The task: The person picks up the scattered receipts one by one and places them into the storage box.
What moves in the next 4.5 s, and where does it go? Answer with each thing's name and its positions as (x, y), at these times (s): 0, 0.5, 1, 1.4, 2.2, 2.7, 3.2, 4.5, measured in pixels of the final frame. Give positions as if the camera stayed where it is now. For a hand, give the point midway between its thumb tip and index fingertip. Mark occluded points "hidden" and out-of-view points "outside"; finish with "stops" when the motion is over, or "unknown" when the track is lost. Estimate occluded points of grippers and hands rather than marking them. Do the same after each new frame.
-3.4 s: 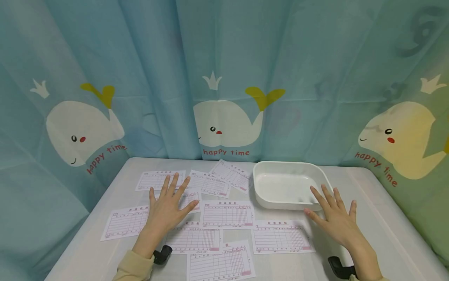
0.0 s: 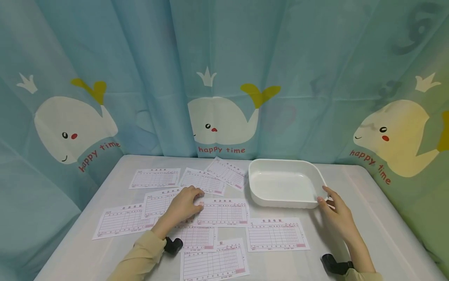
white receipt with red print: (221, 213) (221, 213) (222, 212) (222, 213) (224, 213) (222, 210) (220, 206) (239, 191)
left hand: (203, 203) (203, 205) (203, 205) (204, 204) (203, 200) (200, 197) (195, 196) (211, 186)

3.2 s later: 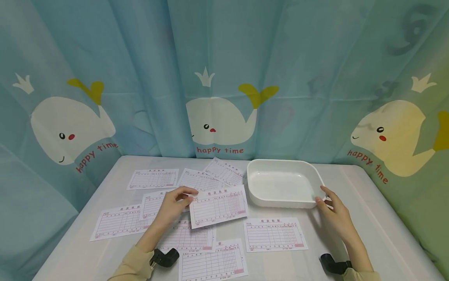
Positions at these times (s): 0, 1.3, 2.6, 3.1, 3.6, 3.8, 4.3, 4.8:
white receipt with red print: (218, 206) (238, 191) (269, 177) (274, 176) (278, 179) (279, 179) (284, 183) (284, 185)
left hand: (194, 197) (210, 186) (243, 173) (251, 169) (259, 167) (261, 167) (267, 170) (268, 172)

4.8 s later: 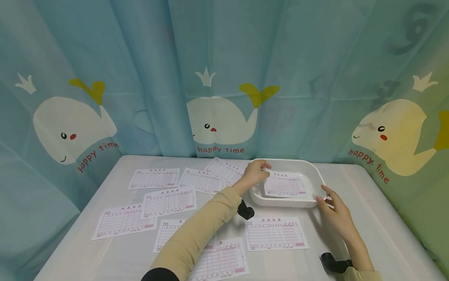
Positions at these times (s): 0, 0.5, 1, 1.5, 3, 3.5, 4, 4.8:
left hand: (269, 171) (269, 170) (264, 173) (258, 183) (257, 216) (253, 222) (253, 223) (252, 225)

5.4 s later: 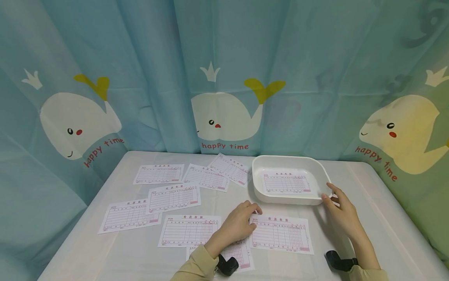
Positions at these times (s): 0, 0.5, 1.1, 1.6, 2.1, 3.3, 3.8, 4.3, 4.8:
white receipt with red print: (281, 233) (283, 237) (282, 226) (283, 221) (283, 214) (290, 179) (288, 179) stops
left hand: (258, 220) (260, 219) (257, 212) (256, 207) (257, 200) (265, 173) (268, 169) (270, 166) (272, 166)

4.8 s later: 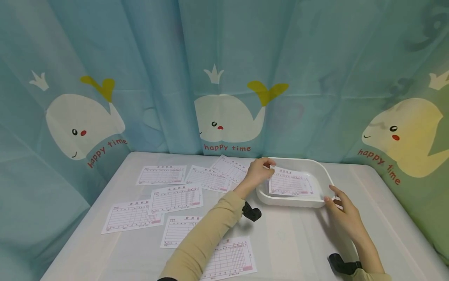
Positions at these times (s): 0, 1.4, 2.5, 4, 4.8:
left hand: (275, 168) (264, 169) (242, 193) (181, 203) (174, 220)

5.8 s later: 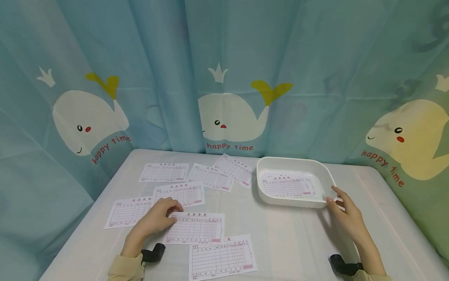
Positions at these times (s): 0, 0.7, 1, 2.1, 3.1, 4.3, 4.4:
white receipt with red print: (195, 228) (196, 221) (197, 215) (217, 209) (237, 198) (277, 181) (280, 180)
left hand: (178, 217) (177, 206) (177, 203) (193, 199) (212, 186) (251, 169) (254, 168)

